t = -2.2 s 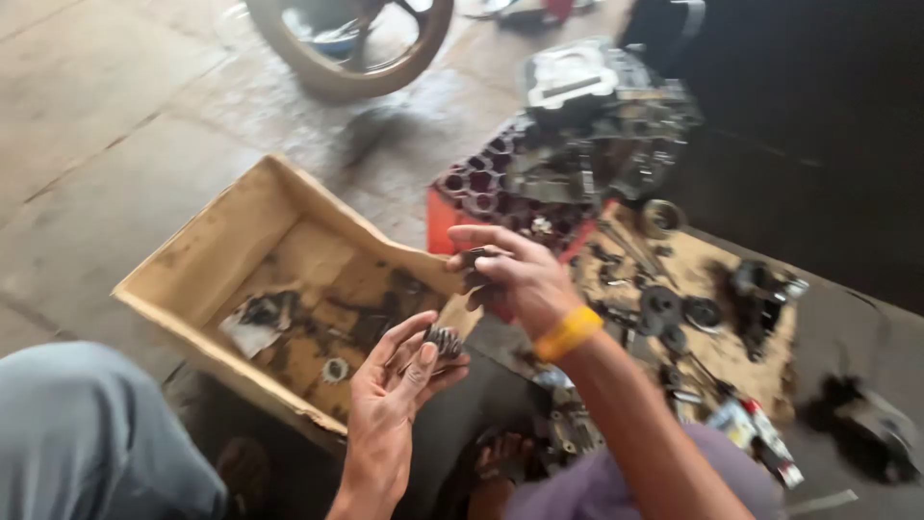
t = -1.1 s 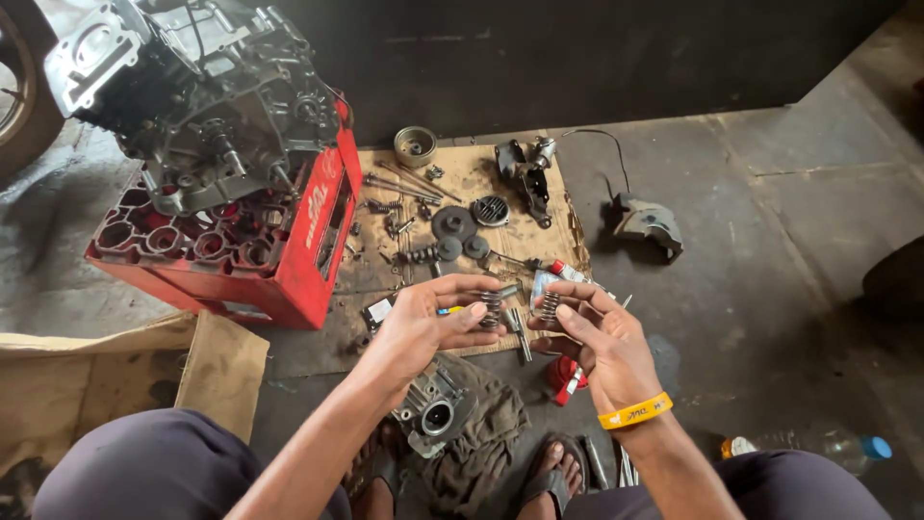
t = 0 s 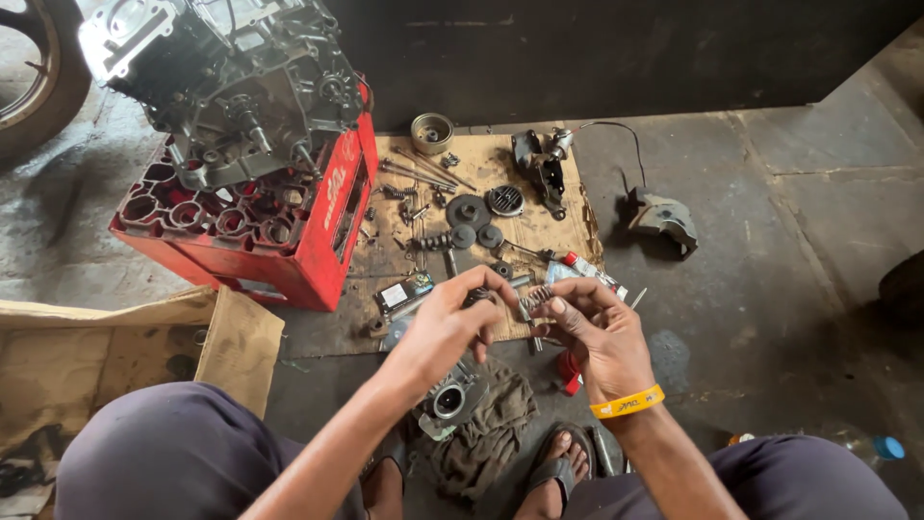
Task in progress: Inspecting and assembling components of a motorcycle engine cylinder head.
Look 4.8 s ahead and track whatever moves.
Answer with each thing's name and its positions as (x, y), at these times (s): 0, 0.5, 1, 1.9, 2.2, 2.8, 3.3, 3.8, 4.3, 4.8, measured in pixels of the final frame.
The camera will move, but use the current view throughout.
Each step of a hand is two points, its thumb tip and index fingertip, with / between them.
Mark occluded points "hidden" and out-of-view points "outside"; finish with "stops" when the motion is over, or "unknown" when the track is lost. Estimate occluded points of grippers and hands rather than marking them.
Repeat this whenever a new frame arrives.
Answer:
metal valve spring: (536, 299) (521, 286) (532, 297) hidden hidden hidden (504, 305) (517, 284) (516, 290) hidden
left hand: (495, 311)/(512, 309) (511, 286)/(523, 271) (522, 303)/(520, 287) (458, 270)/(470, 258) (458, 267)/(468, 256) (466, 286)/(470, 257) (500, 326)/(509, 278) (507, 294)/(510, 256) (506, 281)/(524, 264) (492, 321)/(502, 255)
right hand: (556, 305)/(550, 294) (536, 318)/(536, 311) (532, 323)/(533, 286) (454, 404)/(460, 398) (456, 399)/(461, 393) (511, 351)/(508, 342) (518, 322)/(524, 302) (528, 325)/(526, 310) (519, 340)/(510, 311) (501, 331)/(502, 322)

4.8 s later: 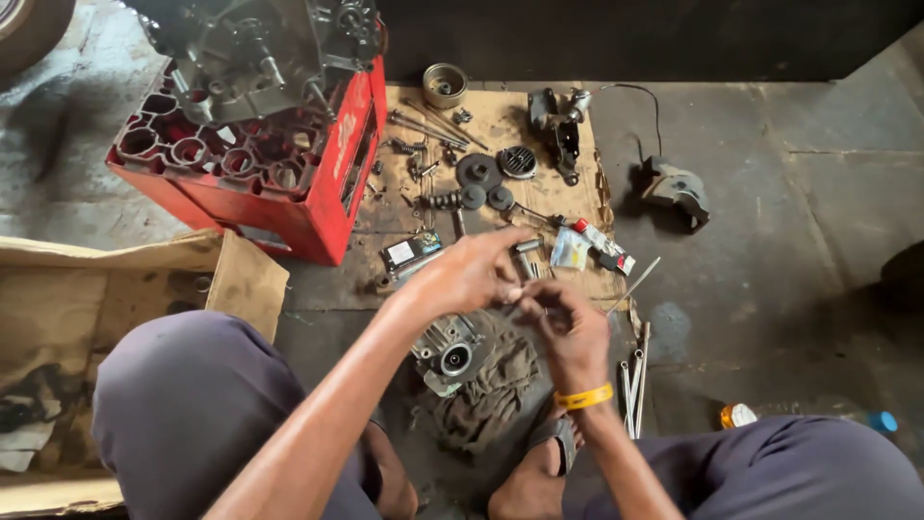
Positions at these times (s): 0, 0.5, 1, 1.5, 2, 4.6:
left hand: (520, 290)/(533, 224) (506, 242)/(496, 197) (511, 256)/(497, 228) (507, 261)/(498, 225) (505, 262)/(495, 226) (462, 180)/(469, 172)
right hand: (528, 301)/(529, 292) (483, 372)/(487, 366) (469, 377)/(475, 366) (471, 370)/(474, 361) (472, 372)/(478, 358) unknown

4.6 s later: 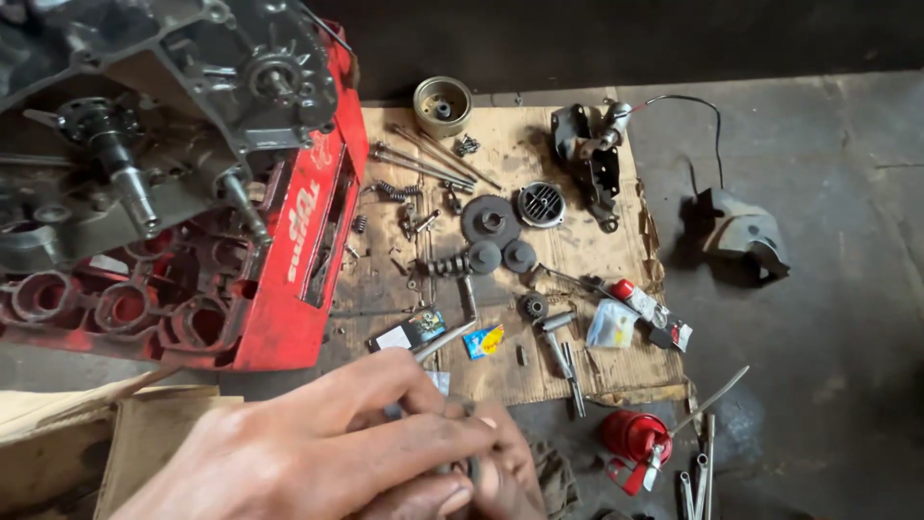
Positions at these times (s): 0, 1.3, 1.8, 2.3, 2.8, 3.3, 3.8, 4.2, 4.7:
small blue and yellow packet: (484, 341) (532, 423) (578, 450) (518, 387) (526, 453) stops
small round valve stem seal: hidden hidden hidden hidden hidden hidden (529, 466) (535, 467) (487, 421)
left hand: (450, 487)/(464, 443) (551, 497)/(518, 470) outside (521, 416)/(512, 397) (594, 508)/(623, 484) (589, 461)/(599, 437) (520, 468)/(527, 450) (520, 482)/(538, 442) (474, 446)/(492, 388)

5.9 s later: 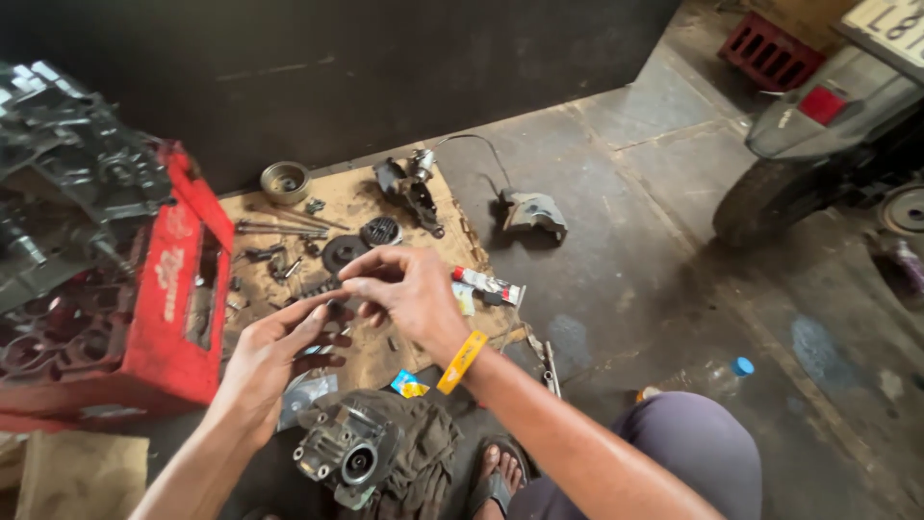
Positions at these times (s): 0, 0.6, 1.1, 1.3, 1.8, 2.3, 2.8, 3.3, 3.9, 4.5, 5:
small round valve stem seal: (344, 295) (339, 301) (337, 308) (339, 311) (337, 308) (343, 302) (346, 310) (309, 245) (347, 241) (332, 293) (333, 291)
left hand: (320, 311)/(344, 302) (323, 313)/(346, 298) (328, 315)/(342, 301) (330, 316)/(344, 305) (322, 312)/(341, 301) (327, 312)/(347, 297) (336, 316)/(353, 303) (296, 252)/(312, 241) (333, 246)/(349, 234) (316, 298)/(334, 286) (316, 297)/(335, 283)
right hand: (352, 283)/(346, 279) (349, 294)/(346, 288) (349, 303)/(347, 298) (346, 307)/(347, 302) (358, 295)/(357, 295) (366, 289)/(365, 288) (354, 312)/(361, 302) (395, 290)/(376, 287) (397, 324)/(382, 316) (384, 366)/(362, 362) (414, 345)/(386, 348)

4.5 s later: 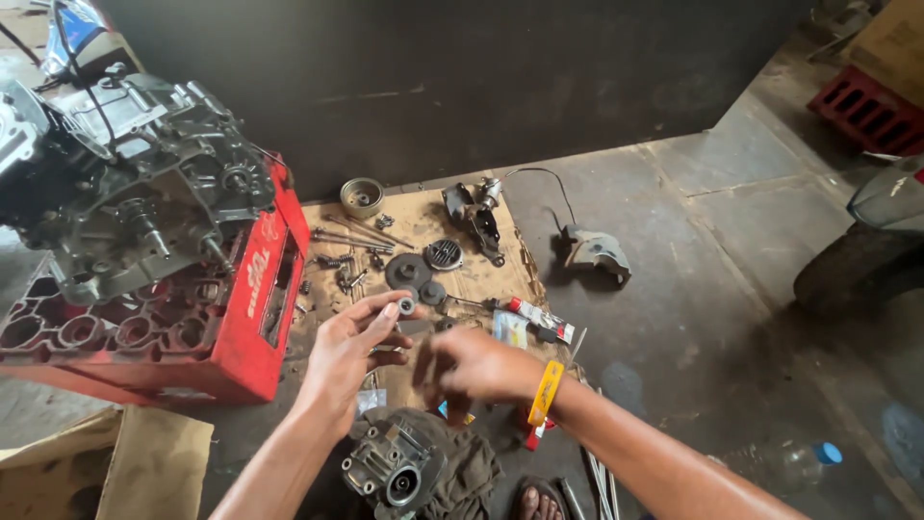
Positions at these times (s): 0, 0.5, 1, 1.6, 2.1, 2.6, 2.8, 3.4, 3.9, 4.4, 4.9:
small round valve stem seal: (406, 305) (407, 304) (419, 306) (433, 311) (435, 311) (434, 313) (432, 312) (432, 314) hidden hidden hidden
left hand: (391, 308)/(407, 298) (392, 307)/(409, 296) (405, 309)/(422, 300) (417, 313)/(435, 301) (423, 316)/(441, 304) (428, 317)/(441, 307) (428, 319)/(440, 309) (424, 312)/(441, 300) (398, 313)/(402, 277) (373, 310)/(380, 284) (374, 323)/(376, 308)
right hand: (444, 384)/(423, 377) (476, 368)/(448, 367) (465, 314)/(460, 301) (470, 308)/(467, 292) (466, 298)/(458, 289) (435, 318)/(431, 294) (433, 322)/(427, 298) (443, 312)/(445, 302) (447, 343)/(446, 342) (405, 473)/(408, 468) (399, 475)/(405, 471)

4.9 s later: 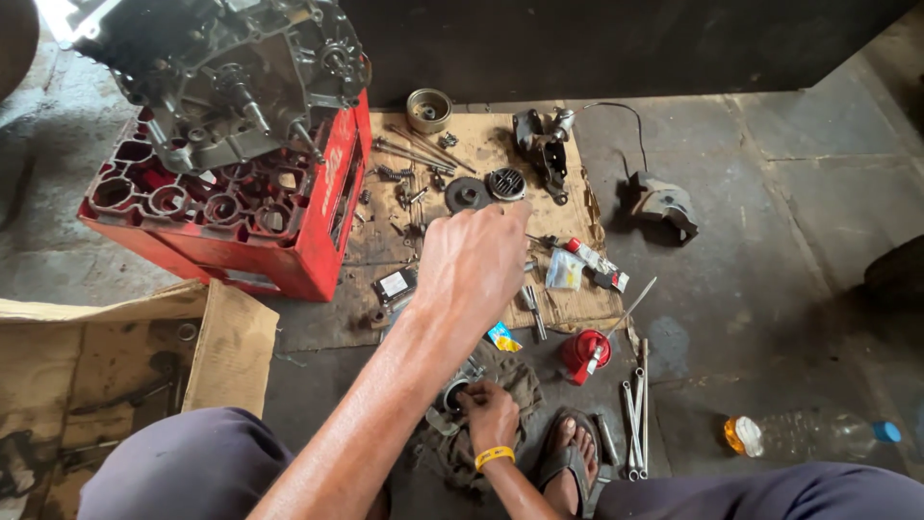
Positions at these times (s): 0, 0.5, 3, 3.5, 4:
left hand: (508, 241)/(509, 227) (479, 242)/(488, 219) outside outside (921, 376)/outside
right hand: (463, 395)/(468, 393) (481, 389)/(504, 379) outside unknown

